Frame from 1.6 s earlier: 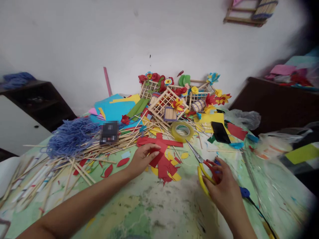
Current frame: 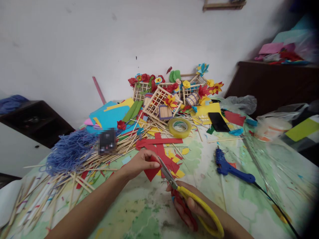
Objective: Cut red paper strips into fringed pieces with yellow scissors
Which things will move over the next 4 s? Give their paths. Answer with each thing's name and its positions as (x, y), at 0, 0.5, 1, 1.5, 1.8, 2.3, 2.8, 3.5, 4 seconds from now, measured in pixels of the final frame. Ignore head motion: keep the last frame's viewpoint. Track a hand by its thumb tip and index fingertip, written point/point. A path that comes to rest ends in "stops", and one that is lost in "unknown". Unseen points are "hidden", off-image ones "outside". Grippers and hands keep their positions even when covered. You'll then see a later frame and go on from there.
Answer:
scissors with yellow and red handles: (179, 191) (181, 191) (181, 192) (180, 192) (182, 189) (192, 166) (198, 168) stops
red paper piece: (152, 171) (153, 175) (152, 176) (151, 179) (153, 179) (153, 161) (161, 175) (168, 167) (168, 168)
left hand: (160, 166)/(159, 164) (162, 171)/(162, 172) (161, 171)/(159, 171) (162, 178)/(163, 177) (163, 178)/(163, 177) (158, 152)/(160, 154) (167, 165)/(169, 169) (168, 163)/(169, 163) (168, 165)/(168, 165)
right hand: (190, 201)/(170, 190) (191, 197)/(171, 193) (189, 200)/(171, 193) (189, 200)/(170, 193) (189, 198)/(171, 188) (196, 172)/(197, 160) (171, 163)/(172, 169) (175, 166)/(174, 166) (169, 170)/(170, 172)

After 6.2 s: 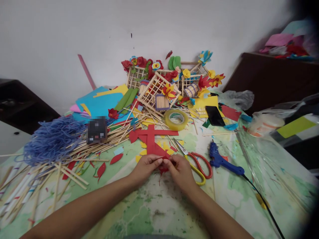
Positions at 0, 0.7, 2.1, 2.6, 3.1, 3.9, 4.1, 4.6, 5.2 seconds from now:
scissors with yellow and red handles: (191, 161) (191, 161) (191, 161) (191, 161) (191, 161) (186, 158) (187, 157) (187, 156) (171, 165)
red paper piece: (163, 162) (163, 161) (162, 162) (162, 162) (161, 161) (159, 155) (159, 154) (159, 153) (154, 153)
left hand: (164, 161)/(166, 164) (163, 159)/(162, 167) (162, 161)/(160, 163) (160, 157)/(158, 160) (160, 157)/(158, 160) (155, 151)/(154, 152) (154, 149)/(153, 149) stops
right hand: (165, 160)/(168, 168) (166, 159)/(171, 169) (165, 162)/(166, 170) (168, 160)/(167, 169) (166, 165)/(166, 170) (186, 157)/(187, 153) (191, 162)/(190, 156) (195, 162)/(195, 153) (168, 171)/(172, 153)

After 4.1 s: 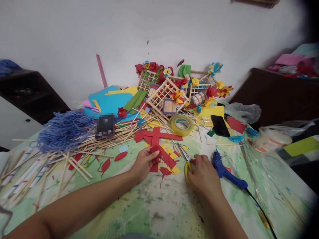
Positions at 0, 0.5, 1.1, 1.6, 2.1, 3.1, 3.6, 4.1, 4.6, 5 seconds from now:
scissors with yellow and red handles: (189, 163) (190, 163) (173, 170) stops
red paper piece: (164, 157) (163, 156) (159, 155) (158, 155) (158, 154) (159, 155) (159, 155) (158, 153) stops
right hand: (194, 169)/(193, 164) (198, 170)/(198, 161) (170, 175)/(176, 157) (170, 175)/(176, 158) (169, 175)/(174, 159) (171, 176)/(174, 163) (169, 176)/(173, 164) (169, 176)/(173, 165) (169, 177)/(175, 163) (168, 177)/(175, 163)

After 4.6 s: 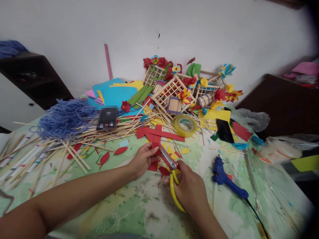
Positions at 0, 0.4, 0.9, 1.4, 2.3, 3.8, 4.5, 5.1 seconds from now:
left hand: (159, 148)/(158, 147) (161, 150)/(160, 149) (163, 152)/(163, 150) stops

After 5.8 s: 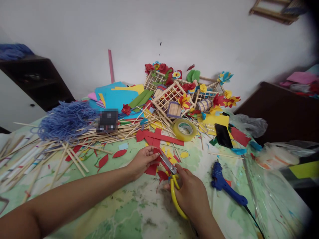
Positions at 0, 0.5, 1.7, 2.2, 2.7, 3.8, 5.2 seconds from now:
red paper piece: (158, 154) (158, 154) (159, 157) (160, 156) (159, 157) (161, 164) (159, 157)
left hand: (160, 154)/(159, 151) (161, 155)/(161, 154) (163, 158)/(164, 157) (162, 156)/(161, 156) (162, 158)/(163, 159) (165, 166)/(165, 159) (161, 157)/(160, 154)
right hand: (170, 182)/(176, 165) (169, 181)/(175, 164) (170, 182)/(174, 166) (172, 181)/(177, 165) (172, 183)/(174, 165) (174, 177)/(177, 163) (176, 179)/(180, 161)

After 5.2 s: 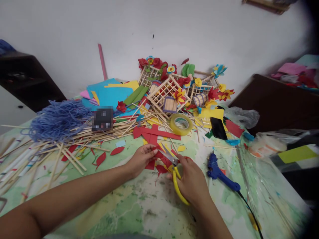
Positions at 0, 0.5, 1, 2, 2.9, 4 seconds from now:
scissors with yellow and red handles: (176, 169) (174, 171) (176, 170) (174, 172) (174, 171) (168, 167)
red paper piece: (157, 152) (157, 153) (158, 152) (157, 151) (156, 149) (160, 159)
left hand: (159, 151)/(157, 148) (160, 152)/(158, 149) (160, 154)/(158, 148) (160, 155)/(159, 147) (158, 150)/(156, 144) (164, 171)/(167, 153)
right hand: (174, 171)/(177, 155) (170, 173)/(174, 156) (173, 173)/(175, 156) (171, 174)/(172, 159) (169, 174)/(172, 162) (165, 167)/(165, 153)

